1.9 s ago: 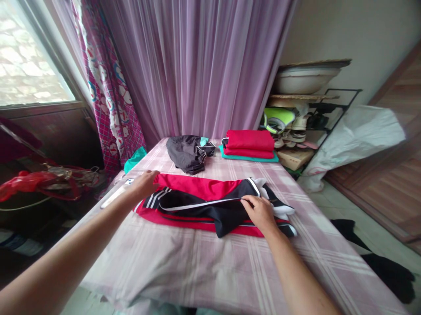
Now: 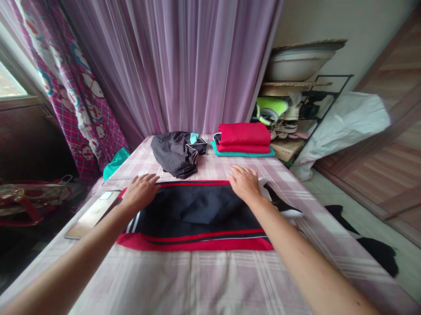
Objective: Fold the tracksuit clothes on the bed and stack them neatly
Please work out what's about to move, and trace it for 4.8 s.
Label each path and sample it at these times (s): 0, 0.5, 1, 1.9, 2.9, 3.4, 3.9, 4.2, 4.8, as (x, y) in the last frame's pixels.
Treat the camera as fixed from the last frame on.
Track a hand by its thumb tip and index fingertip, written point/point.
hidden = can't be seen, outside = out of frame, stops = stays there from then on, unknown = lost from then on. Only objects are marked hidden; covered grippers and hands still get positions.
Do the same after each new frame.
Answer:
red and black track jacket: (201, 215) (197, 215) (197, 214) (205, 216) (205, 217) (209, 216) (209, 217) (225, 214) (236, 213)
left hand: (160, 188)/(161, 180) (175, 200)/(173, 187) (176, 200)/(174, 187) (178, 200)/(175, 188) (161, 192)/(163, 187) unknown
right hand: (227, 176)/(226, 171) (229, 188)/(229, 180) (251, 173)/(253, 173) (227, 179)/(227, 167) (217, 214)/(215, 202) (221, 212)/(217, 206) (227, 206)/(223, 199) (244, 200)/(240, 193) (252, 197)/(247, 189)

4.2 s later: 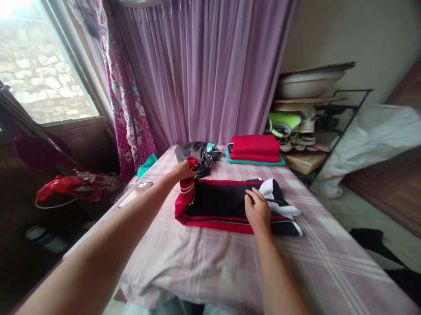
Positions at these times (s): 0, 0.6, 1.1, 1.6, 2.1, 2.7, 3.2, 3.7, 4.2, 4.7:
red and black track jacket: (230, 206) (241, 206) (233, 204) (229, 205) (226, 201) (233, 200) (216, 204) (241, 207) (238, 201) (235, 206)
left hand: (198, 177)/(196, 171) (233, 185)/(230, 187) (197, 199)/(194, 204) (197, 214)/(195, 205) (198, 204)/(197, 200) (194, 191)/(201, 177) (188, 178)/(190, 176) (235, 181)/(228, 176) (218, 185)/(215, 187) (233, 190)/(232, 183)
right hand: (247, 195)/(245, 190) (254, 193)/(252, 187) (220, 176)/(217, 174) (200, 172)/(202, 175) (204, 189)/(204, 189) (214, 206)/(209, 196) (225, 212)/(221, 202) (271, 226)/(278, 220) (263, 193)/(266, 187) (240, 191)/(241, 183)

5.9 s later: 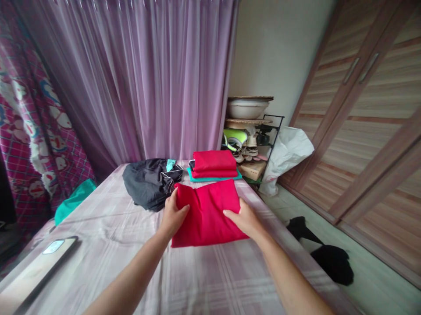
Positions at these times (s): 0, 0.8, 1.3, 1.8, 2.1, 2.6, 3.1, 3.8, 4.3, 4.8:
red and black track jacket: (207, 213) (217, 189) (219, 189) (219, 189) (219, 189) (219, 189) (219, 189) (215, 190) (215, 138) (212, 155)
left hand: (187, 205)/(178, 187) (196, 223)/(200, 217) (164, 230)/(168, 220) (152, 218)/(147, 208) (150, 218)/(147, 209) (149, 218)/(148, 209) (189, 199)/(188, 203) (204, 187)/(201, 188) (201, 142)/(197, 140) (187, 176)/(188, 171)
right hand: (225, 209)/(228, 201) (220, 201)/(223, 193) (226, 220)/(225, 210) (226, 221)/(224, 213) (224, 208)/(223, 206) (225, 198)/(220, 199) (247, 191)/(243, 195) (235, 189)/(234, 187) (234, 143)/(236, 143) (234, 185)/(234, 182)

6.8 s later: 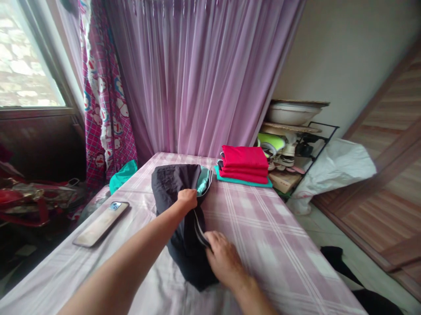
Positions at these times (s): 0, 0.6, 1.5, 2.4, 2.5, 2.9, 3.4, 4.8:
dark track jacket with mint panels: (185, 219) (204, 160) (210, 225) (206, 224) (206, 228) (202, 237) (199, 234) (201, 221)
left hand: (197, 201)/(198, 196) (184, 140)/(181, 138) (175, 198)/(175, 193) (162, 199)/(161, 189) (148, 214)/(152, 210) (163, 189)/(158, 189) (176, 197)/(173, 194) (153, 195)/(147, 201)
right hand: (212, 247)/(202, 242) (248, 152)/(243, 149) (239, 201)/(239, 198) (234, 197)/(235, 194) (242, 207)/(240, 207) (242, 189)/(244, 187) (231, 189)/(231, 189) (260, 214)/(265, 212)

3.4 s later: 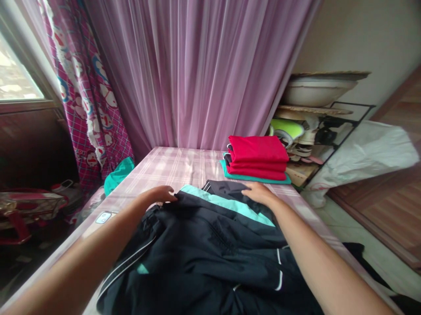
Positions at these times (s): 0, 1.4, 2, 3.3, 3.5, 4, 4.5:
dark track jacket with mint panels: (207, 249) (209, 231) (222, 240) (219, 238) (216, 235) (215, 241) (223, 246)
left hand: (177, 202)/(174, 198) (149, 201)/(144, 207) (156, 223)/(151, 232) (178, 204)/(179, 195) (179, 203)/(180, 194) (157, 223)/(159, 210) (160, 284)/(166, 250)
right hand: (243, 190)/(242, 189) (280, 219)/(284, 214) (297, 215)/(290, 203) (239, 187)/(240, 183) (241, 192)/(241, 186) (314, 267)/(301, 258) (308, 281)/(297, 264)

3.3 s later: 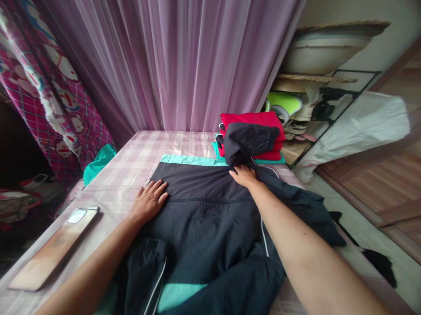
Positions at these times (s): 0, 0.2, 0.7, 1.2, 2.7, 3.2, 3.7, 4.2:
dark track jacket with mint panels: (210, 223) (207, 221) (205, 230) (213, 235) (219, 221) (218, 221) (216, 234) (214, 238)
left hand: (166, 193)/(167, 183) (166, 192)/(167, 182) (142, 216)/(144, 201) (145, 282)/(152, 244) (157, 287)/(165, 253) (137, 272)/(151, 262) unknown
right hand: (231, 171)/(232, 166) (233, 175)/(234, 169) (306, 247)/(292, 238) (297, 259)/(287, 242) (284, 206)/(277, 195) (263, 213)/(261, 217) (283, 222)/(289, 231) (283, 200)/(284, 205)

